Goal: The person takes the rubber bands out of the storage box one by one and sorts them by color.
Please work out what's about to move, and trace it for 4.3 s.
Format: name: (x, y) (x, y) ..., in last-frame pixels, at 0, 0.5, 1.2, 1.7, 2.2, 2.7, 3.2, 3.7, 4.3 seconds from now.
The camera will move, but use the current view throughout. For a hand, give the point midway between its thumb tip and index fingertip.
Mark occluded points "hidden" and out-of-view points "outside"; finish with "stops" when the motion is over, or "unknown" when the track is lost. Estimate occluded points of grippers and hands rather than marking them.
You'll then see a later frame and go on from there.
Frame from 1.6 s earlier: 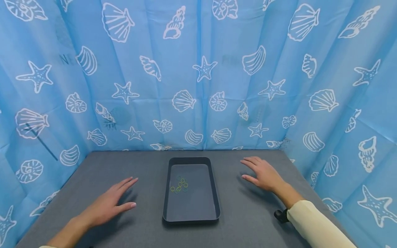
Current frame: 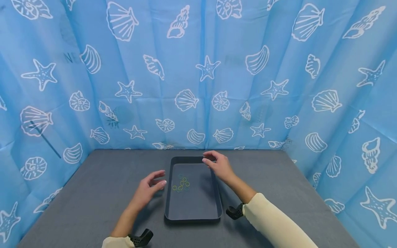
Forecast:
green rubber band: (182, 176) (182, 176) (182, 176) (182, 176) (181, 176) (181, 176) (183, 171) (188, 166) (204, 161)
left hand: (170, 177) (173, 181) (174, 184) stops
right hand: (207, 158) (196, 164) (188, 172) (183, 174) (184, 175) (185, 175) (188, 171) (193, 164) (209, 160)

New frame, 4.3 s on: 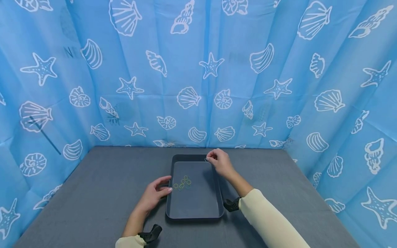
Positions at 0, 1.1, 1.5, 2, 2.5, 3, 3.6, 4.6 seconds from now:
green rubber band: (206, 160) (222, 170) stops
right hand: (211, 159) (227, 169) (228, 168) (223, 158) (209, 157) (199, 163) (192, 170) (192, 177)

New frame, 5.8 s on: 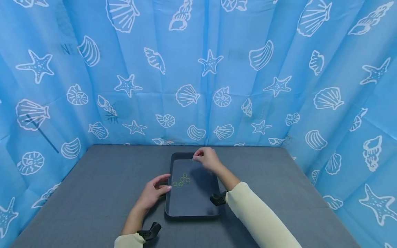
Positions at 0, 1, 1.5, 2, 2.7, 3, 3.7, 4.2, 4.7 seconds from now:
green rubber band: (194, 160) (217, 164) (222, 172) stops
right hand: (198, 159) (221, 161) (226, 170) (227, 171) (224, 160) (216, 155) (196, 163) (190, 176) (190, 183)

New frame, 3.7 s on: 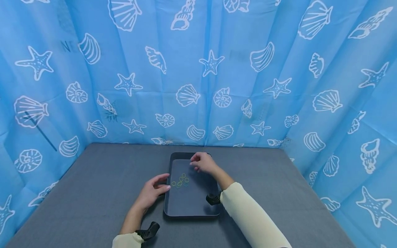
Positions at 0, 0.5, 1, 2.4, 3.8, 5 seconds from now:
green rubber band: (182, 184) (182, 184) (182, 184) (189, 175) (221, 165) (226, 169)
right hand: (195, 163) (189, 176) (188, 183) (193, 174) (225, 164) (230, 168)

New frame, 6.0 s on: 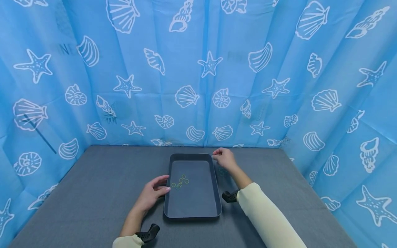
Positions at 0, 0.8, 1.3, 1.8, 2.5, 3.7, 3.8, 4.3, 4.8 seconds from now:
green rubber band: (177, 189) (177, 189) (177, 189) (177, 189) (178, 187) (197, 167) (200, 167) (214, 168) (221, 172)
right hand: (217, 156) (196, 167) (186, 178) (182, 184) (182, 186) (200, 166) (203, 165) (218, 166) (225, 171)

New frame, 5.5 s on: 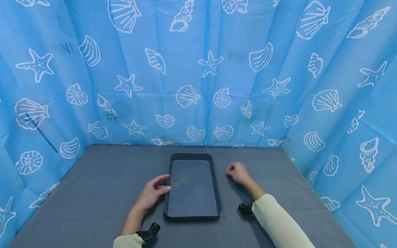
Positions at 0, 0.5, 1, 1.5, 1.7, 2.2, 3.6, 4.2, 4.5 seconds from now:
right hand: (231, 173) (231, 173) (229, 166) (220, 157) (214, 155) (201, 157) (187, 174) stops

